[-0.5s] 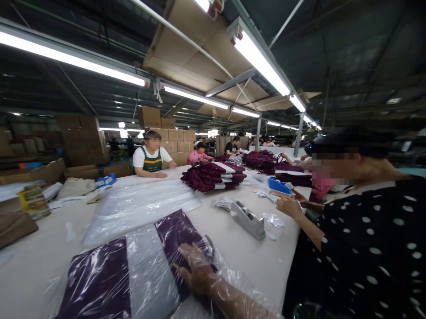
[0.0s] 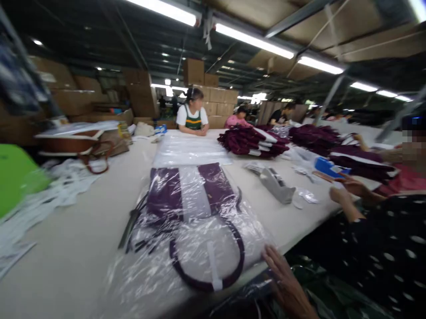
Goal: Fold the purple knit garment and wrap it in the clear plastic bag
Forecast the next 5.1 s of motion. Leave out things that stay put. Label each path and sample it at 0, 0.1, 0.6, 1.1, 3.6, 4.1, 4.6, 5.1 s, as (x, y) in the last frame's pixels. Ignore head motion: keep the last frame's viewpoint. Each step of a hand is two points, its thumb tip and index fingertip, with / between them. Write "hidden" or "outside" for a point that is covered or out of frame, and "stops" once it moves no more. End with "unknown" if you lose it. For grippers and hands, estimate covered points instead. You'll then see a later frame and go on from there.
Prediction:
clear plastic bag: (193, 235) (193, 235) (198, 235) (190, 239) (200, 226) stops

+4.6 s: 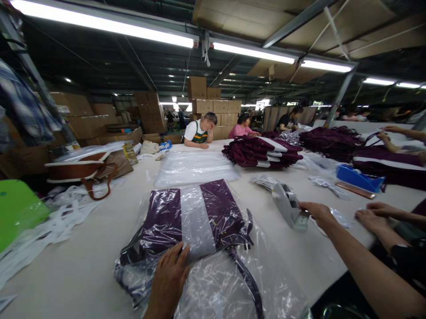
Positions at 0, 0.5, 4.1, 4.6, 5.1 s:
clear plastic bag: (205, 259) (205, 259) hidden hidden (197, 250)

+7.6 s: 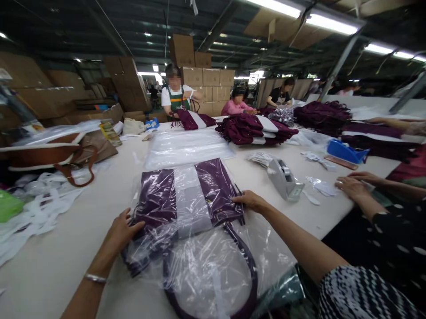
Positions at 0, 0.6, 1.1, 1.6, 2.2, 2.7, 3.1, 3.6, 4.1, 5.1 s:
purple handbag with grey stripe: (190, 199) (174, 201) stops
clear plastic bag: (200, 235) (178, 241) (174, 243) (169, 248) (149, 258) (160, 245) (162, 239) (167, 238) (153, 253) (153, 241)
left hand: (144, 219)/(129, 209) (201, 269)/(209, 259) (195, 296)/(202, 277) outside outside (159, 296)/(147, 263) (151, 240)/(155, 245) (151, 245)/(154, 251) outside (146, 296)/(157, 309)
right hand: (228, 200)/(233, 200) (231, 288)/(236, 292) outside unknown

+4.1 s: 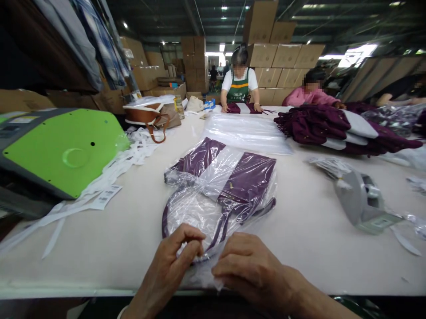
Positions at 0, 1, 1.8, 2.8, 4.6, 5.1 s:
clear plastic bag: (214, 202) (210, 196) (211, 192) (216, 191) (211, 185) (209, 188)
left hand: (201, 249)/(206, 246) (199, 229)/(202, 242) (193, 211)/(193, 201) (208, 184)/(208, 184) (206, 185)/(197, 186) unknown
right hand: (219, 282)/(214, 282) (210, 206)/(210, 207) (207, 190)/(209, 191) (207, 188)/(211, 190) (418, 210)/(410, 217) (417, 213)/(418, 219)

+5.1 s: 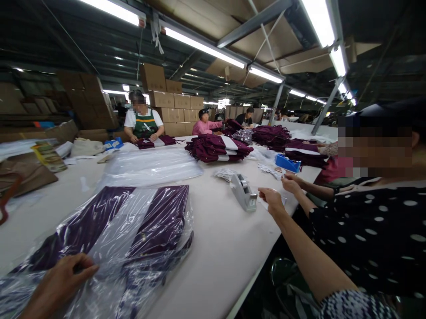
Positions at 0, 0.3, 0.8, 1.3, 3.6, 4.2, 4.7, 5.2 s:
clear plastic bag: (110, 262) (107, 265) (113, 274) (107, 274) (101, 264) (105, 275) (100, 276) (106, 266)
piece of clear tape: (258, 192) (256, 207) (99, 279) (95, 260) hidden hidden hidden hidden
right hand: (256, 189)/(257, 193) (256, 208)/(262, 210) (99, 277)/(113, 273) (100, 275)/(107, 254) (132, 236)/(113, 248) (102, 254)/(112, 220) (210, 184)/(211, 183) (249, 190)/(250, 193)

